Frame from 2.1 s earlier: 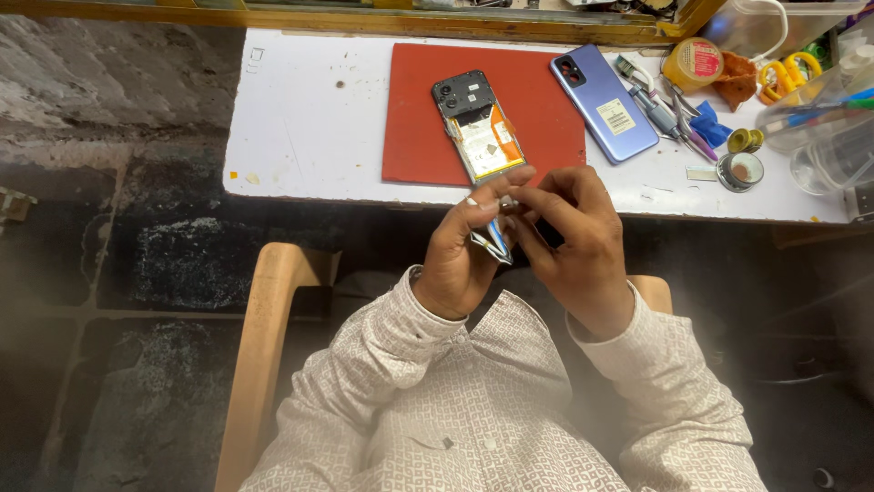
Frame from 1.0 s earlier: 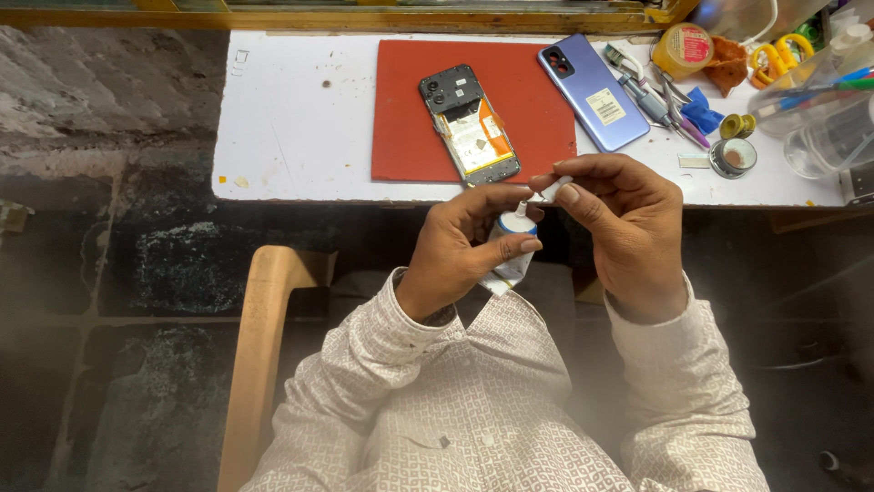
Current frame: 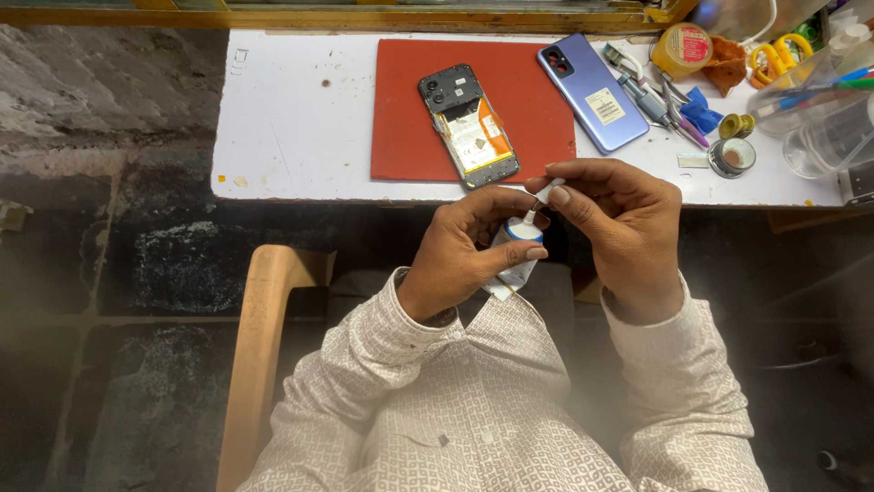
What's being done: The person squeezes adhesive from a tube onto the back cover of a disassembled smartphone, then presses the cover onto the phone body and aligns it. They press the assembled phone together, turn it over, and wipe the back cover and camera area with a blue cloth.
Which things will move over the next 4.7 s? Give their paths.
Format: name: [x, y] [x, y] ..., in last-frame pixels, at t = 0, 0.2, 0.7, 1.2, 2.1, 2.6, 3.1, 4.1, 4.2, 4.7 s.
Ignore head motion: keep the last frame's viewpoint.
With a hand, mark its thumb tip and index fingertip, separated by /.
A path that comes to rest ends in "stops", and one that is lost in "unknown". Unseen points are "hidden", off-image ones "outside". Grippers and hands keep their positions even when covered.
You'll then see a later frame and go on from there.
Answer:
white and blue adhesive tube: [516, 260] [513, 259] [513, 247] [515, 228] [620, 198] [775, 139] [770, 132] stops
small white tube cap: [550, 190] [544, 191] [536, 212] hidden hidden hidden hidden hidden hidden hidden
opened smartphone body: [468, 126] [468, 126] [468, 126] [468, 126] [468, 126] [468, 126] [468, 126] [477, 131] [475, 135] [480, 141]
left hand: [537, 255]/[540, 209] [536, 253]/[539, 206] [537, 250]/[520, 186] [532, 250]/[533, 148] [471, 210]/[457, 191] [360, 201]/[363, 207] [407, 155]/[413, 116] [450, 103]/[468, 59] [430, 109]/[443, 71] [488, 193]/[475, 159]
right hand: [558, 193]/[553, 170] [548, 196]/[543, 171] [557, 216]/[544, 201] [552, 198]/[550, 194] [636, 195]/[637, 178] [797, 133]/[827, 123] [582, 170]/[598, 147] [482, 186]/[543, 104] [496, 183]/[546, 92] [552, 158]/[550, 110]

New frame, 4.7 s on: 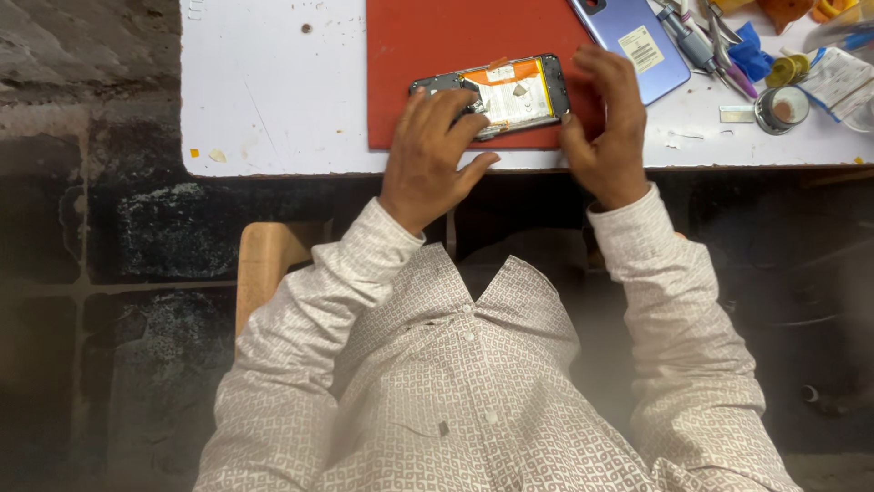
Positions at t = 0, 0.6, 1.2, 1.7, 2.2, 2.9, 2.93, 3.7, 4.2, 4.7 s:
left hand: [497, 158]/[483, 118] [497, 141]/[488, 131] [477, 153]/[470, 147] [470, 154]/[463, 145] [468, 153]/[460, 146] [468, 150]/[461, 142] [468, 149]/[461, 142] [464, 154]/[463, 137] [473, 148]/[478, 123] [480, 151]/[483, 121]
right hand: [573, 116]/[578, 57] [566, 130]/[553, 110] [555, 135]/[543, 120] [531, 139]/[503, 128] [504, 138]/[479, 128] [562, 125]/[554, 118] [558, 131]/[550, 123] [514, 166]/[511, 162] [525, 160]/[520, 156] [553, 152]/[550, 151]

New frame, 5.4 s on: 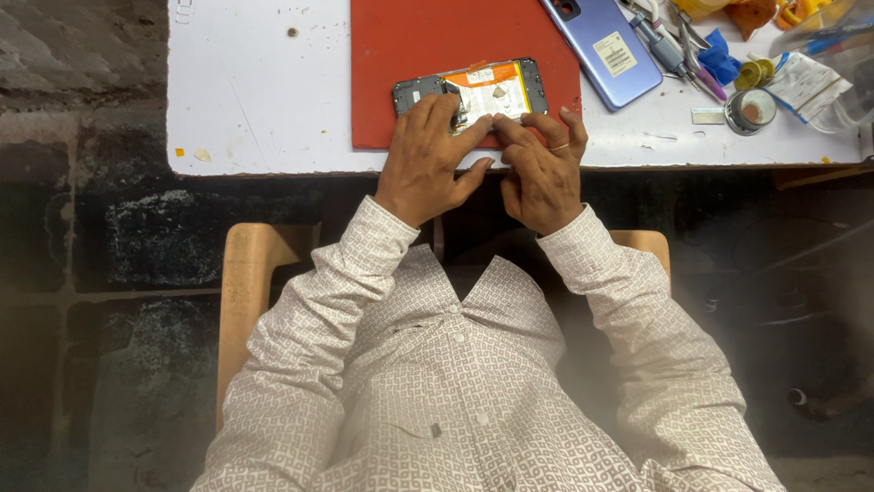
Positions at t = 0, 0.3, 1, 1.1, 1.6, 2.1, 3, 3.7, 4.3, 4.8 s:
left hand: [486, 163]/[486, 116] [483, 161]/[473, 125] [481, 163]/[469, 105] [479, 161]/[467, 106] [463, 157]/[459, 108] [453, 157]/[456, 105] [451, 156]/[454, 98] stops
right hand: [513, 166]/[510, 162] [530, 156]/[529, 149] [540, 154]/[533, 144] [535, 157]/[529, 149] [492, 180]/[479, 160] [483, 177]/[478, 161] [494, 170]/[489, 152] [508, 95]/[489, 25] [510, 97]/[490, 50] [502, 102]/[480, 72]

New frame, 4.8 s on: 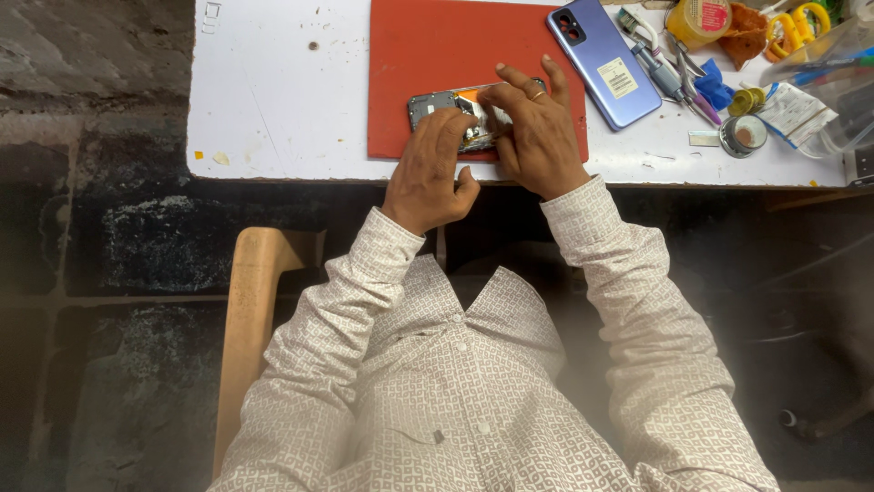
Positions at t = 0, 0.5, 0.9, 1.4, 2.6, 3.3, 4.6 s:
opened smartphone body: [479, 119] [478, 118] [480, 118] [480, 115] [480, 119] [479, 133] [492, 132]
blue phone back cover: [604, 64] [604, 64] [604, 64] [605, 66] [527, 74] [479, 119] [493, 118]
left hand: [460, 172]/[470, 117] [462, 169]/[467, 115] [441, 160]/[436, 101] [437, 159]/[437, 90] [470, 154]/[473, 142] [434, 168]/[418, 73] [458, 146]/[450, 101]
right hand: [511, 122]/[491, 94] [521, 113]/[507, 89] [538, 87]/[558, 81] [616, 103]/[647, 77] [548, 146]/[566, 85] [516, 167]/[506, 104] [526, 153]/[522, 106]

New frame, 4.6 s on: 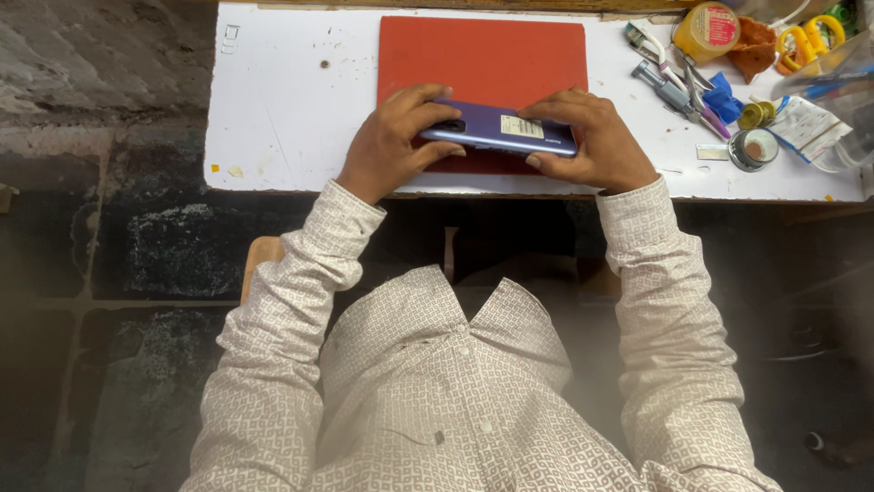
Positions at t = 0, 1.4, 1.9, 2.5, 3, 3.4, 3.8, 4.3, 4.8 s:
opened smartphone body: [496, 142] [503, 111] [515, 115] [514, 123] [507, 115] [500, 119] [487, 119] stops
blue phone back cover: [497, 128] [503, 101] [516, 69] [528, 75] [503, 78] [494, 80] [489, 81] [480, 79] [479, 78]
left hand: [464, 156]/[455, 113] [475, 110]/[444, 48] [482, 119]/[460, 86] [478, 123]/[477, 102] [485, 107]/[479, 105] [476, 100]/[466, 106] [470, 104]/[463, 108] [470, 107]/[460, 110] [469, 108]/[458, 114]
right hand: [530, 162]/[524, 117] [550, 120]/[531, 103] [578, 80]/[559, 83] [565, 85]/[564, 56] [514, 132]/[520, 107] [508, 137]/[505, 112] [511, 138]/[492, 113] [515, 144]/[488, 113] [506, 139]/[487, 110]

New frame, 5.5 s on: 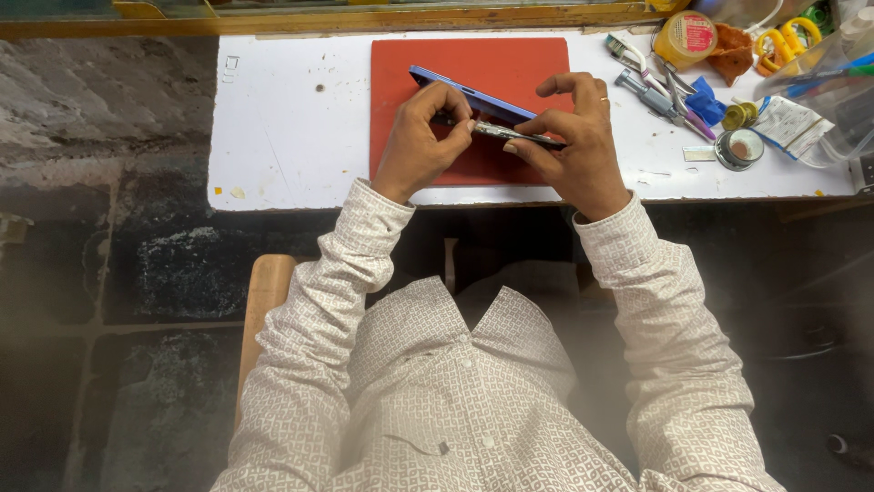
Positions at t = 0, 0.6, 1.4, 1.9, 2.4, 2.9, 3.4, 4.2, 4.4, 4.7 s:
left hand: [468, 123]/[459, 125] [478, 133]/[473, 115] [479, 136]/[477, 110] [480, 132]/[476, 106] [483, 134]/[479, 120] stops
right hand: [509, 150]/[526, 132] [505, 153]/[543, 131] [512, 122]/[511, 110] [502, 110]/[504, 104] [502, 113]/[502, 106] [518, 124]/[516, 111] [511, 110]/[514, 108] [513, 117]/[511, 121] [508, 119]/[508, 115] [509, 123]/[511, 106]

